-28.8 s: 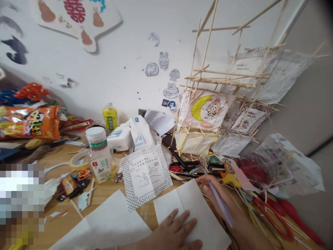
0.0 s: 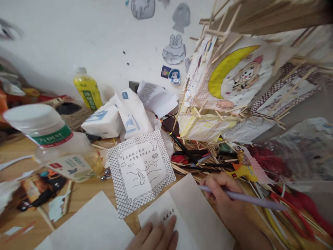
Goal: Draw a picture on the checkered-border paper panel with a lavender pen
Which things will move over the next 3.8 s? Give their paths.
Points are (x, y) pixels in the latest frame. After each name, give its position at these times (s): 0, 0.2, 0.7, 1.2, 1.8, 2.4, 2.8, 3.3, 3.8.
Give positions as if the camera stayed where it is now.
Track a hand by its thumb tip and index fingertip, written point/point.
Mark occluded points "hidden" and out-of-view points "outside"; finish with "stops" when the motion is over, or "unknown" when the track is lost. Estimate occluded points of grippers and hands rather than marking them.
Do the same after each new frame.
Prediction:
lavender pen: (242, 198) (268, 210) (246, 230) (229, 233) (211, 237) (212, 218) (215, 215) (220, 227) (222, 222)
small creased white paper with handwriting: (185, 215) (185, 215) (185, 215) (185, 215) (181, 171) (177, 172) (175, 174) (178, 176) (182, 177)
right hand: (208, 179)/(212, 196) (225, 183)/(227, 200) (214, 209)/(217, 222) unknown

